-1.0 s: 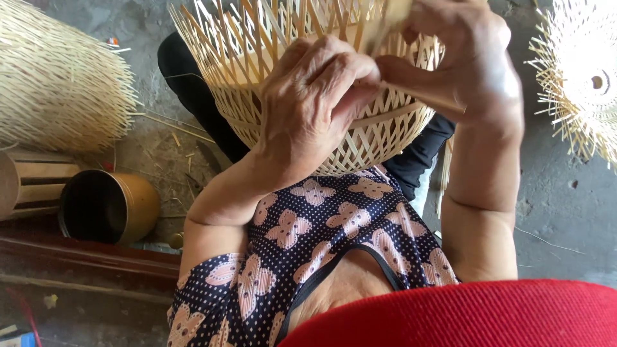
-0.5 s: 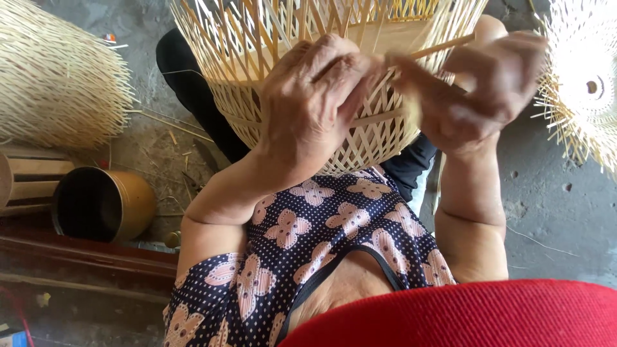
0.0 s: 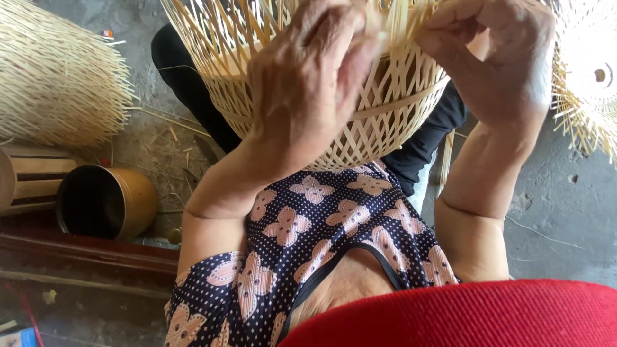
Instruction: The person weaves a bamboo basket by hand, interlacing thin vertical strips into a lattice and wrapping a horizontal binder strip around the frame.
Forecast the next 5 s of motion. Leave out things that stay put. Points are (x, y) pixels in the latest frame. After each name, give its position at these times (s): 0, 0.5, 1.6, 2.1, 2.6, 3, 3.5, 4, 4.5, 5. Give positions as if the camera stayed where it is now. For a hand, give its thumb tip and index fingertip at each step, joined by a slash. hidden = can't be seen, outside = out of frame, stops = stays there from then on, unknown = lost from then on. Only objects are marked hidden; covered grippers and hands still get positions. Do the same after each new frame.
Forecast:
open-lattice bamboo basket: (316, 69) (315, 68) (323, 78) (324, 81) (321, 82) (320, 81) (319, 76) stops
left hand: (371, 44)/(357, 33) (382, 27)/outside (285, 67)/(270, 48) (325, 61)/(297, 30) (325, 38)/(312, 26) (346, 40)/(327, 3) (365, 52)/(341, 15) (366, 65)/(374, 56) (370, 70)/(369, 63) (369, 72)/(371, 60)
right hand: (429, 40)/(435, 39) (427, 46)/(435, 44) (386, 60)/(410, 63) (385, 65)/(409, 67) (378, 64)/(405, 65) (378, 63)/(401, 65) (380, 59)/(399, 63) (454, 41)/(451, 20) (392, 56)/(412, 30) (389, 58)/(398, 28)

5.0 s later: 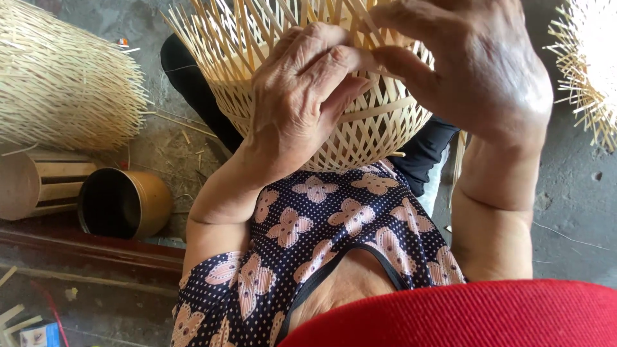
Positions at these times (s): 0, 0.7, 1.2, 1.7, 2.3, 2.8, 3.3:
left hand: (360, 71)/(358, 59) (364, 72)/(357, 62) (359, 51)/(350, 46) (364, 41)/(346, 10) (359, 63)/(364, 25) (366, 62)/(369, 31) (364, 68)/(381, 35)
right hand: (378, 56)/(385, 26) (382, 61)/(385, 45) (413, 38)/(418, 36) (409, 54)/(417, 49) (406, 35)/(427, 34) (415, 40)/(427, 29) (498, 27)/outside

